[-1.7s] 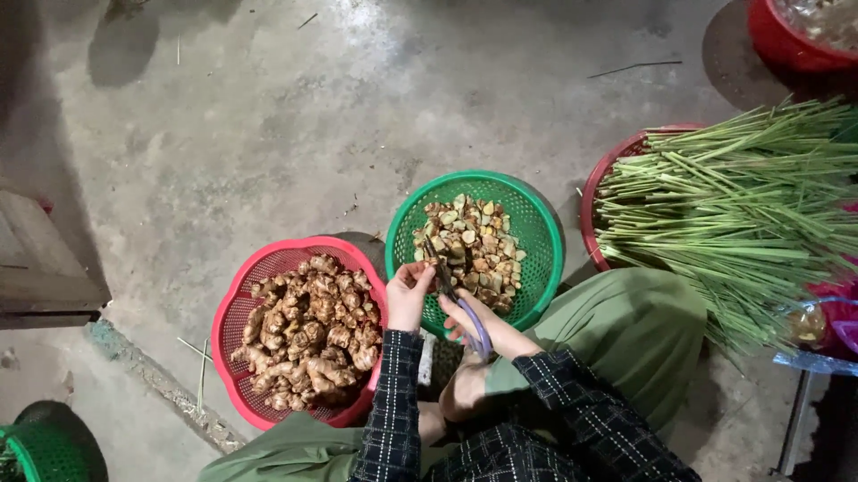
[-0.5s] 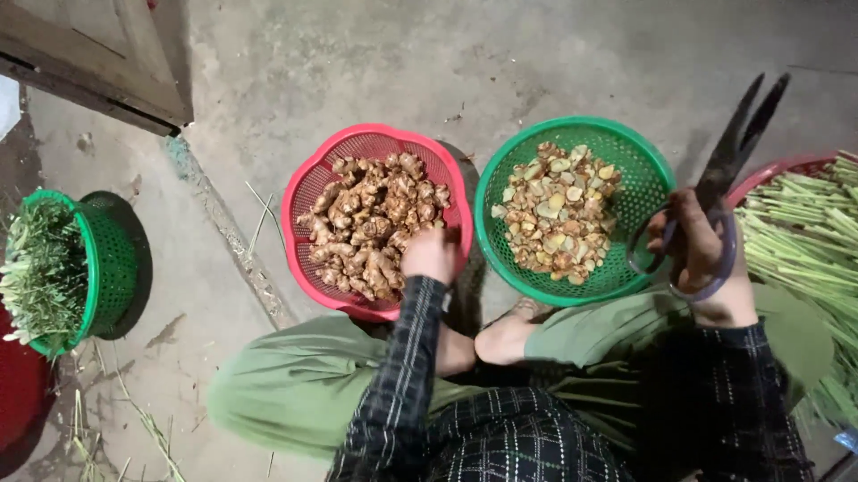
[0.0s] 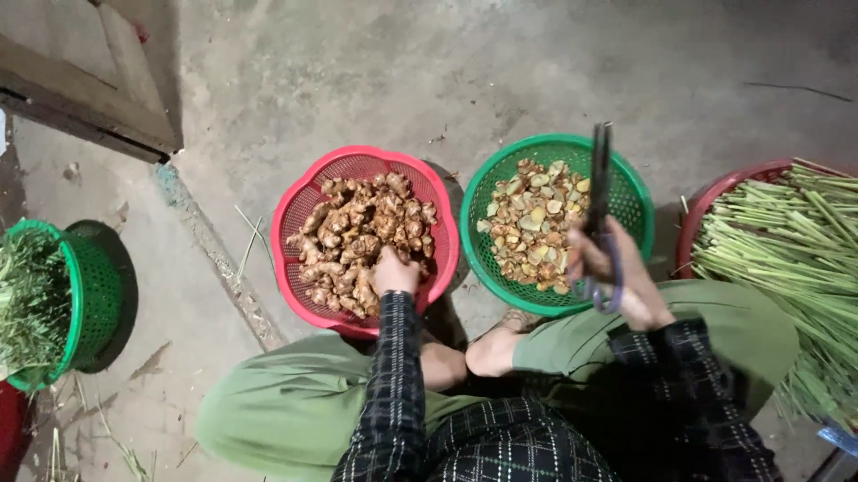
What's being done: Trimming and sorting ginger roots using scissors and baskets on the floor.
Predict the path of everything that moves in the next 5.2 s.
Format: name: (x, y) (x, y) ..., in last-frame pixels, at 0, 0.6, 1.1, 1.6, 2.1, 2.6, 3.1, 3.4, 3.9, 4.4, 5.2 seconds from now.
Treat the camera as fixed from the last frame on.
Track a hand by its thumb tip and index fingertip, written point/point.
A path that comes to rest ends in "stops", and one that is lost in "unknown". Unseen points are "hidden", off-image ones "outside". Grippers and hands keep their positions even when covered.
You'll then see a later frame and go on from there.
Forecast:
purple-handled scissors: (598, 228) (539, 240) (533, 249) (532, 251) (533, 250) (532, 249) (526, 251) (532, 249) (518, 260) (514, 269) (535, 247)
knobby brown ginger root: (397, 257) (482, 240) (490, 246) (490, 247) (493, 245) (497, 255) (493, 256) (485, 257) (467, 248) (466, 234) (487, 250)
left hand: (412, 263)/(397, 260) (469, 244)/(463, 213) (492, 264)/(471, 226) (498, 264)/(474, 225) (490, 251)/(480, 222) (500, 258)/(501, 236) (492, 255)/(493, 235) (474, 247)/(472, 228) (456, 231)/(468, 231) (453, 232)/(439, 227) (468, 246)/(460, 233)
right hand: (560, 233)/(566, 228) (512, 258)/(517, 237) (512, 265)/(527, 236) (514, 264)/(528, 240) (516, 264)/(528, 240) (513, 272)/(519, 246) (501, 278)/(513, 247) (519, 276)/(517, 247) (500, 275)/(509, 256) (497, 275)/(506, 268) (514, 267)/(520, 245)

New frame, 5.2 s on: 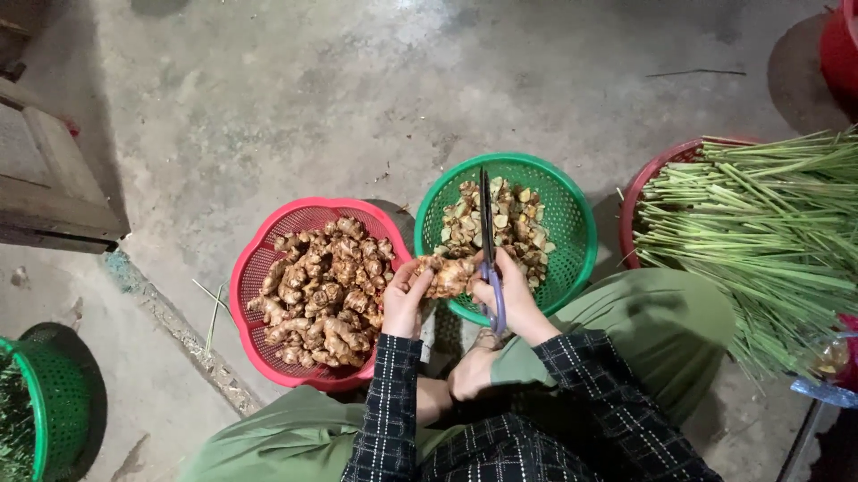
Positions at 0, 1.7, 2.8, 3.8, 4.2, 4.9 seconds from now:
purple-handled scissors: (489, 262) outside (729, 368) (475, 271) (477, 269) (489, 264)
knobby brown ginger root: (446, 274) outside hidden hidden hidden hidden
large branched ginger root: hidden hidden (358, 300) (393, 287) (435, 276) (445, 278)
left hand: (428, 274)/(418, 263) (555, 314)/(559, 297) (381, 294)/(364, 289) (374, 293)/(373, 293) (433, 285)/(413, 270) (433, 301)/(412, 262)
right hand: (473, 285)/(475, 263) outside (717, 370)/(734, 350) (457, 281)/(468, 258) (454, 284)/(471, 255) (464, 275)/(482, 249)

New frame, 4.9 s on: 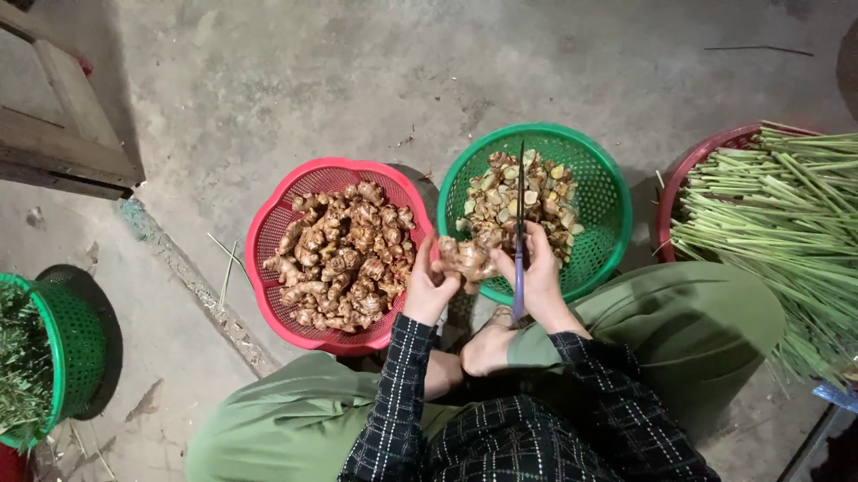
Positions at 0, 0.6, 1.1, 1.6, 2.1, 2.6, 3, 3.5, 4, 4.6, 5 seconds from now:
purple-handled scissors: (519, 244) (514, 247) (500, 260) (495, 256) (490, 275) (497, 280) (497, 276) (500, 277) (490, 277) (494, 284) (508, 273)
large branched ginger root: (469, 256) (477, 248) (468, 254) (442, 253) (426, 230) (446, 224) (449, 236) (450, 223) (447, 228) (455, 236) (446, 234)
left hand: (455, 277)/(435, 236) (472, 275)/(455, 256) (476, 286)/(456, 270) (429, 246)/(433, 247) (426, 248)/(420, 241) (437, 229)/(439, 220) (427, 224)/(448, 225) (453, 238)/(443, 221) (449, 233)/(443, 228) (466, 243)/(450, 239) (433, 221)/(447, 229)
right hand: (491, 254)/(512, 228) (491, 263)/(506, 232) (484, 276)/(491, 244) (482, 265)/(486, 247) (489, 280)/(483, 274) (486, 285)/(491, 295) (485, 283)/(485, 278) (483, 285)/(492, 300) (478, 277)/(482, 270) (485, 293)/(485, 300) (493, 275)/(495, 278)

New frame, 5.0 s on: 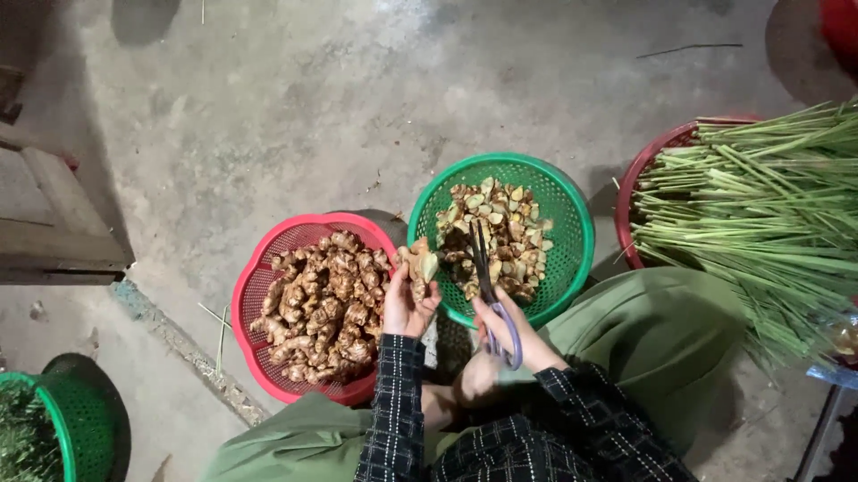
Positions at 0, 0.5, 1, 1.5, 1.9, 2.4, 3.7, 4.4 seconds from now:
purple-handled scissors: (488, 295) (471, 304) (476, 301) (473, 307) (472, 309) (473, 312) (477, 305) (470, 329)
large branched ginger root: (420, 266) (427, 264) (415, 270) (430, 281) (420, 268) (434, 275) (406, 261) (416, 261)
left hand: (405, 256)/(420, 261) (432, 277)/(427, 267) (391, 261)/(400, 260) (416, 269)/(421, 269) (398, 259)/(405, 262) (419, 265)/(425, 268) (387, 256)/(394, 254) (399, 253)/(405, 257)
right hand: (472, 299)/(477, 301) (463, 308)/(459, 302) (473, 304)/(465, 299) (461, 321)/(468, 328) (459, 317)/(463, 320) (462, 322)/(469, 325) (470, 311)/(471, 320) (463, 340)/(468, 345)

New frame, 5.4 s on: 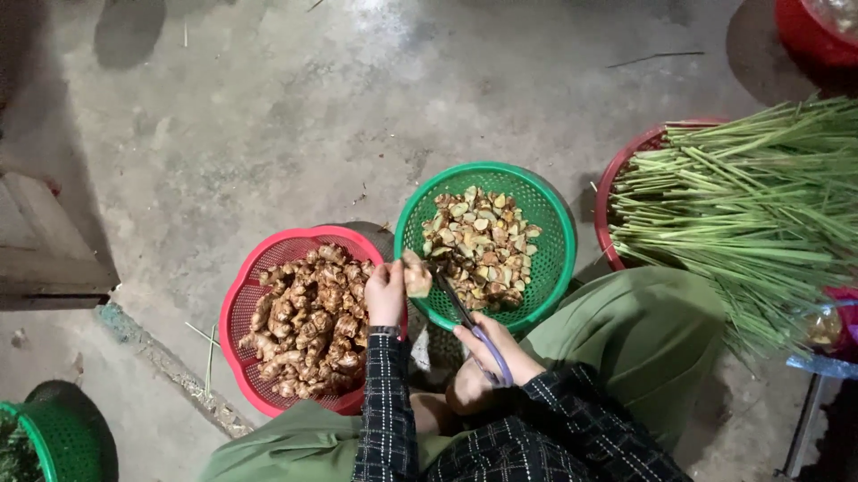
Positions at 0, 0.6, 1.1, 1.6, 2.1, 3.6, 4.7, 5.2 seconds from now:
purple-handled scissors: (468, 320) (463, 298) (474, 303) (460, 307) (465, 312) (465, 316) (468, 312) (512, 300)
large branched ginger root: (416, 273) (434, 261) (418, 261) (430, 276) (414, 256) (433, 270) (440, 266) hidden
left hand: (398, 264)/(402, 270) (439, 277)/(421, 259) (412, 270)/(404, 263) (428, 269)/(421, 261) (405, 264)/(402, 267) (444, 285)/(430, 286) (453, 272)/(438, 288) (432, 242)/(436, 248)
right hand: (454, 326)/(466, 334) (450, 302)/(457, 302) (462, 306)/(465, 317) (452, 314)/(455, 315) (454, 316)/(457, 318) (458, 327)/(460, 329) (462, 317)/(461, 327) (501, 309)/(500, 326)

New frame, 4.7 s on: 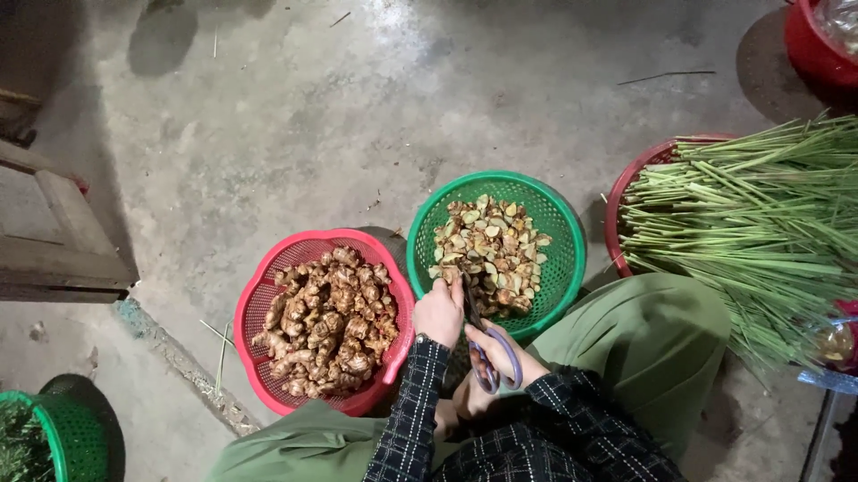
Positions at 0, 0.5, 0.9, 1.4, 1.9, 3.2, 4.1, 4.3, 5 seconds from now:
purple-handled scissors: (475, 321) (518, 310) (504, 268) (491, 231) (433, 191) (508, 282) (496, 304) stops
short finger of ginger: hidden (440, 252) (450, 273) (223, 401) (206, 469) (453, 238) (470, 267) stops
left hand: (461, 281)/(446, 298) (441, 252)/(444, 258) (455, 288)/(441, 267) (232, 416)/(224, 403) outside/(215, 473) (430, 231)/(437, 234) (460, 255)/(450, 267) (455, 247)/(444, 258) (463, 261)/(467, 269)
right hand: (469, 327)/(468, 337) (508, 319)/(506, 335) unknown

